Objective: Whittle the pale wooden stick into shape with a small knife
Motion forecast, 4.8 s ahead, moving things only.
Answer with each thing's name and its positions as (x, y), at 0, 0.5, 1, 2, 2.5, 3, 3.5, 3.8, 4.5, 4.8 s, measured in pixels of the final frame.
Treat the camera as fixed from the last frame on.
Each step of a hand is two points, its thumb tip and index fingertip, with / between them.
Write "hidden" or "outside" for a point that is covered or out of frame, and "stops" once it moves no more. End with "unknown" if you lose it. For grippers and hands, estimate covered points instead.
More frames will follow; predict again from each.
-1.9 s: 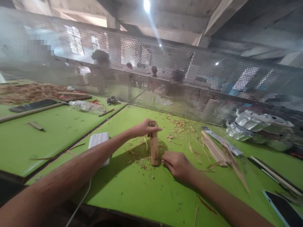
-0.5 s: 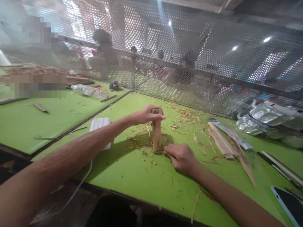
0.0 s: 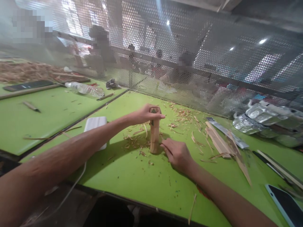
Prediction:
small knife: (162, 145) (163, 146) (164, 147) (164, 149) (163, 150) (162, 149) (160, 157) (163, 146) (161, 152) (164, 141)

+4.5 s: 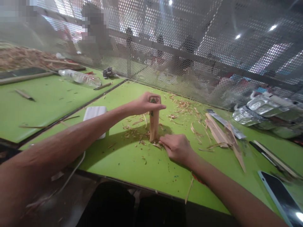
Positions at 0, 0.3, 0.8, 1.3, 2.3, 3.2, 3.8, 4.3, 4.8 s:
pale wooden stick: (154, 121) (154, 122) (155, 122) (153, 121) (155, 122) (158, 125) (157, 127) (154, 123) (153, 124)
small knife: (160, 142) (163, 131) (163, 132) (161, 141) (161, 138) (164, 140) (159, 142) (160, 139) (158, 139)
left hand: (166, 108)/(157, 109) (166, 108)/(157, 109) (170, 109)/(158, 110) (166, 108)/(156, 109) (169, 111)/(159, 111) (175, 117)/(162, 115) (174, 121)/(166, 120) (173, 110)/(164, 113) (175, 110)/(165, 114)
right hand: (161, 141)/(161, 144) (164, 133)/(161, 135) (164, 134)/(161, 136) (163, 139)/(162, 142) (162, 139)/(161, 142) (168, 143)/(163, 144) (163, 143)/(160, 144) (162, 140)/(159, 141) (164, 141)/(160, 143)

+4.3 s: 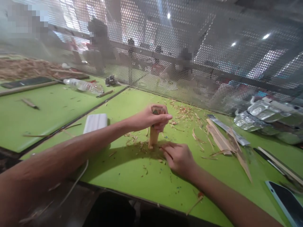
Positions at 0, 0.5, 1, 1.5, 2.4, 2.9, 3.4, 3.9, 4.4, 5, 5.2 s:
small knife: (160, 147) (159, 146) (159, 148) (160, 146) (159, 147) (161, 149) (161, 146) (160, 151) (172, 138) (174, 137) (174, 136)
left hand: (173, 118)/(164, 121) (175, 118)/(166, 122) (174, 119)/(165, 122) (172, 113)/(162, 117) (172, 111)/(161, 116) (167, 107)/(157, 113) (172, 112)/(162, 116) (170, 110)/(159, 115) (161, 103)/(158, 106) (157, 104)/(153, 108) (157, 103)/(152, 108)
right hand: (163, 148)/(160, 149) (164, 148)/(160, 150) (165, 151)/(162, 153) (165, 147)/(161, 148) (161, 147)/(159, 148) (162, 148)/(162, 150) (163, 147)/(161, 148) (164, 150)/(164, 155) (171, 141)/(165, 139) (172, 138)/(167, 136) (172, 138)/(167, 135)

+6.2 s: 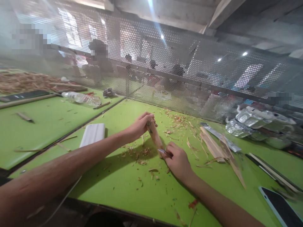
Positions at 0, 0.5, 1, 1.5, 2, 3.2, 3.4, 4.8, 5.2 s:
pale wooden stick: (156, 137) (158, 135) (153, 124) (157, 135) (164, 146) (153, 128) (153, 126) (159, 128) (153, 129)
small knife: (165, 153) (170, 152) (174, 151) (178, 146) (177, 145) (165, 119) (164, 117) (183, 122) (173, 125)
left hand: (154, 114)/(152, 117) (157, 130)/(164, 117) (164, 134)/(157, 135) (166, 146)/(158, 141) (170, 155)/(167, 153) (163, 131)/(157, 130) (163, 127)/(156, 127) (165, 134)/(161, 134) (160, 132)/(155, 130)
right hand: (161, 151)/(169, 159) (163, 150)/(164, 158) (167, 147)/(174, 159) (171, 143)/(174, 153) (172, 143)/(172, 148) (166, 116)/(169, 123) (168, 112)/(170, 119) (185, 122)/(186, 124) (171, 124)/(172, 131)

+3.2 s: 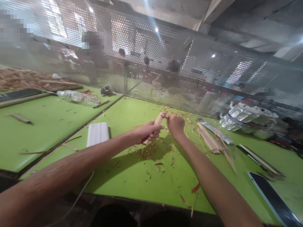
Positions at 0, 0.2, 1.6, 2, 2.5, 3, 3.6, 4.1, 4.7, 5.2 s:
pale wooden stick: (156, 125) (156, 123) (162, 126) (155, 126) (158, 134) (157, 131) (158, 131) (159, 131) (158, 134) (158, 134)
small knife: (166, 117) (165, 115) (182, 119) (174, 122) (169, 128) (170, 126) (170, 126) (171, 127) (181, 124) (179, 124)
left hand: (166, 128)/(160, 127) (166, 125)/(159, 124) (168, 131)/(164, 131) (163, 129)/(158, 127) (166, 139)/(160, 140) (164, 136)/(157, 138) (164, 135)/(157, 136) (165, 135)/(157, 137) (165, 140)/(157, 140) (164, 141)/(157, 142)
right hand: (167, 113)/(169, 120) (169, 110)/(170, 117) (184, 119)/(185, 120) (172, 121)/(172, 127) (170, 124)/(170, 129) (174, 121)/(175, 129) (175, 122)/(176, 127) (177, 123)/(177, 128) (170, 126)/(168, 125) (168, 128)/(168, 128)

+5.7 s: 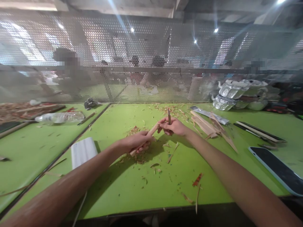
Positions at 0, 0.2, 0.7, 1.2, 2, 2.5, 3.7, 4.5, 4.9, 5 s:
pale wooden stick: (149, 134) (148, 134) (148, 134) (152, 139) (152, 138) hidden (151, 135) (150, 135) (155, 144) (151, 135)
small knife: (169, 117) (170, 117) (161, 122) (162, 124) (173, 116) (165, 122) (165, 123) (164, 123) (176, 118) (177, 114)
right hand: (159, 126)/(159, 126) (159, 124)/(159, 124) (161, 123)/(161, 125) (164, 120)/(165, 125) (172, 118)/(173, 123) (165, 123)/(166, 128) (165, 119)/(166, 124) (166, 117)/(168, 124) (177, 119)/(177, 123) (176, 116)/(176, 120)

